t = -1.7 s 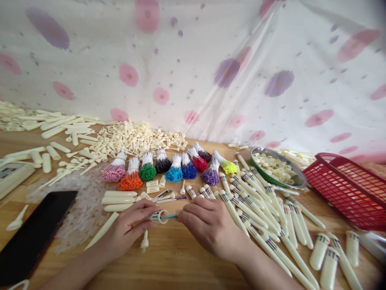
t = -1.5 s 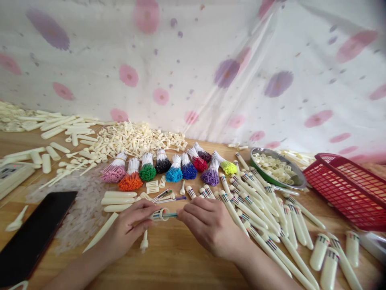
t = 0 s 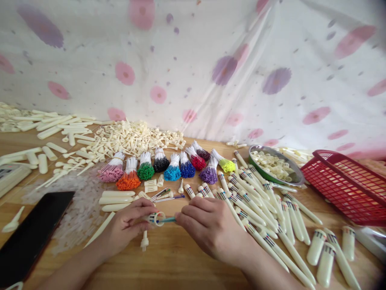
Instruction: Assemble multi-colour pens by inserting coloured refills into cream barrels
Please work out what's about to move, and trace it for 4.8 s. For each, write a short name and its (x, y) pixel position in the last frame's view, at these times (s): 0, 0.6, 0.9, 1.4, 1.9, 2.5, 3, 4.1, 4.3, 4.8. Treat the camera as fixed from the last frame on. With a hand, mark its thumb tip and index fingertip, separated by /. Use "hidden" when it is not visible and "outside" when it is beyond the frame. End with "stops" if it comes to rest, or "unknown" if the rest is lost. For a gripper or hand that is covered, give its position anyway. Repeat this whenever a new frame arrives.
cream slotted pen barrel: (154, 218) (155, 219) (156, 223) (149, 211) (148, 214) (152, 211) (145, 203) (153, 205) (155, 207) (157, 210)
teal tweezers: (171, 219) (171, 219) (171, 221) (173, 214) hidden hidden (181, 212) stops
red-tipped refill: hidden hidden hidden hidden hidden hidden hidden (182, 198) (181, 200) (176, 206)
left hand: (153, 223)/(160, 214) (152, 224)/(161, 214) (153, 227)/(165, 217) (152, 216)/(151, 209) (146, 213)/(150, 210) (151, 212)/(154, 206) (147, 205)/(145, 200) (147, 208)/(153, 201) (148, 211)/(155, 202) (150, 214)/(157, 204)
right hand: (181, 220)/(179, 223) (182, 221)/(179, 224) (181, 223)/(176, 223) (177, 217)/(178, 212) (168, 230)/(156, 221) (172, 218)/(161, 220) (202, 159)/(206, 161) (198, 190)/(212, 201) (194, 195)/(205, 204) (180, 202)/(190, 211)

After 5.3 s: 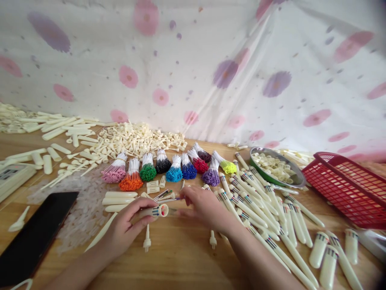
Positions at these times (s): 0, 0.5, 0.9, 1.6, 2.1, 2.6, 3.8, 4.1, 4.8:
cream slotted pen barrel: (157, 211) (152, 209) (150, 206) (152, 207) (158, 208) (158, 214) (159, 222) (159, 224) (160, 226)
teal tweezers: (176, 211) (181, 192) (177, 201) (177, 204) (180, 206) (179, 206) (185, 221) stops
left hand: (151, 214)/(156, 205) (148, 211)/(151, 205) (147, 208)/(148, 202) (149, 209)/(148, 204) (148, 213)/(159, 202) (150, 216)/(162, 207) (150, 224)/(159, 213) (151, 225)/(159, 215) (153, 227)/(164, 217)
right hand: (174, 212)/(181, 203) (186, 195)/(183, 194) (182, 205)/(183, 203) (181, 206)/(184, 209) (185, 206)/(188, 211) (183, 207)/(187, 211) (190, 221)/(192, 225) (189, 221)/(191, 226) (191, 223)/(191, 228)

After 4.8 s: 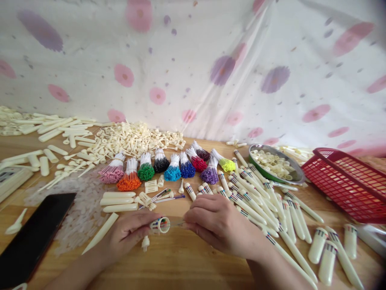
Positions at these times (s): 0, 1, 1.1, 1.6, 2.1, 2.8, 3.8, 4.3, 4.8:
cream slotted pen barrel: (158, 226) (152, 213) (152, 212) (157, 213) (148, 200) (151, 207) (148, 196) (150, 198) (151, 198)
teal tweezers: (182, 223) (170, 212) (164, 216) (169, 199) (182, 190) (172, 211) (177, 214) stops
left hand: (150, 227)/(161, 216) (147, 215)/(153, 207) (148, 214)/(154, 207) (152, 216)/(159, 206) (146, 205)/(146, 196) (149, 209)/(153, 201) (146, 202)/(147, 192) (146, 204)/(148, 195) (147, 205)/(149, 196)
right hand: (187, 222)/(188, 228) (174, 221)/(168, 214) (172, 223)/(164, 214) (177, 202)/(174, 206) (181, 187)/(185, 192) (172, 215)/(163, 208) (205, 149)/(209, 149) (201, 148)/(203, 145) (202, 152)/(204, 149)

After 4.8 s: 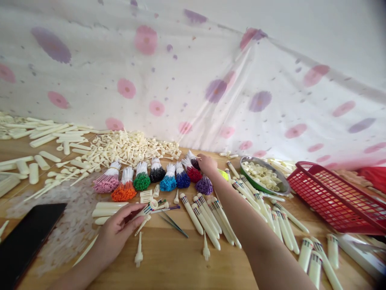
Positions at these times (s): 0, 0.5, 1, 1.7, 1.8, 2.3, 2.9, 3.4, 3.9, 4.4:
cream slotted pen barrel: (147, 209) (146, 209) (150, 216) (154, 221) (154, 221) (153, 224) (152, 223) (145, 229) (148, 230) (153, 230)
teal tweezers: (175, 225) (175, 225) (175, 225) (175, 225) (175, 225) (175, 225) (175, 225) (180, 196) (170, 226) (172, 226)
brown-tipped refill: hidden hidden (180, 203) (175, 208) (174, 210) (169, 214) hidden hidden hidden hidden
left hand: (143, 216)/(145, 207) (142, 215)/(144, 206) (143, 220)/(152, 211) (146, 222)/(155, 216) (146, 222)/(156, 216) (148, 224)/(158, 218) (147, 228)/(156, 217) (141, 227)/(148, 221) (143, 227)/(151, 221) (146, 229)/(155, 221)
right hand: (197, 162)/(200, 159) (203, 159)/(203, 160) (197, 190)/(198, 198) (185, 198)/(188, 206) (181, 203)/(183, 209) (175, 208)/(176, 215) (168, 226)/(173, 213) (184, 200)/(181, 197) (179, 230)/(177, 234) (178, 225)/(184, 236)

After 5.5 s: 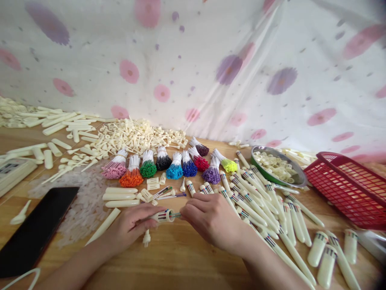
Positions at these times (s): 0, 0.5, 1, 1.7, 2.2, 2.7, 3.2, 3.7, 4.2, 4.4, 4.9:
cream slotted pen barrel: (162, 216) (159, 215) (155, 206) (155, 204) (156, 205) (157, 207) (158, 208) (157, 207) (157, 207) (157, 205) (162, 210)
teal tweezers: (177, 215) (178, 211) (173, 201) (185, 210) stops
purple-tipped refill: hidden hidden hidden hidden hidden hidden hidden hidden hidden (208, 160) (189, 206)
bundle of purple refills: (212, 172) (212, 172) (212, 172) (212, 172) (213, 171) (212, 173) (209, 170) (215, 169) (214, 165) stops
left hand: (155, 219)/(166, 208) (153, 217)/(160, 207) (154, 212)/(155, 201) (153, 211)/(156, 201) (152, 212)/(156, 201) (153, 213)/(157, 202) (153, 213)/(158, 202) (153, 213)/(157, 203) (152, 213)/(157, 203) (152, 211)/(158, 200) (152, 215)/(163, 204)
right hand: (185, 211)/(191, 223) (187, 209)/(187, 213) (177, 206)/(178, 199) (214, 171)/(220, 179) (217, 165)/(218, 173) (213, 170)/(216, 176) (215, 173)/(218, 177) (220, 169)/(224, 173) unknown

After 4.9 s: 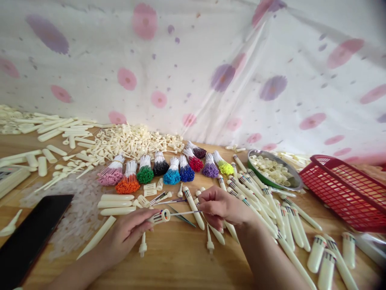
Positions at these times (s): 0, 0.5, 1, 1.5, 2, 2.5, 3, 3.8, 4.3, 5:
cream slotted pen barrel: (159, 217) (161, 221) (161, 219) (160, 218) (152, 223) (154, 225) (154, 215) (147, 249) (147, 245) (151, 240)
teal tweezers: (183, 218) (183, 218) (183, 218) (183, 218) (183, 218) (177, 190) (170, 204) (175, 246) (174, 242) (174, 240)
purple-tipped refill: (186, 213) (181, 219) (182, 215) (173, 216) hidden hidden hidden hidden hidden hidden
left hand: (149, 223)/(160, 211) (151, 225)/(164, 213) (150, 224)/(163, 212) (151, 223)/(163, 210) (148, 222)/(153, 216) (146, 221)/(153, 217) (145, 217)/(154, 208) (147, 241)/(151, 267) (145, 235)/(153, 255) (147, 238)/(155, 248)
right hand: (199, 209)/(212, 216) (190, 214)/(203, 220) (189, 210)/(202, 216) (171, 209)/(183, 222) (179, 220)/(182, 206) (186, 195)/(184, 193) (189, 206)/(187, 206) (187, 240)/(180, 242) (185, 234)/(180, 238) (187, 229)/(181, 238)

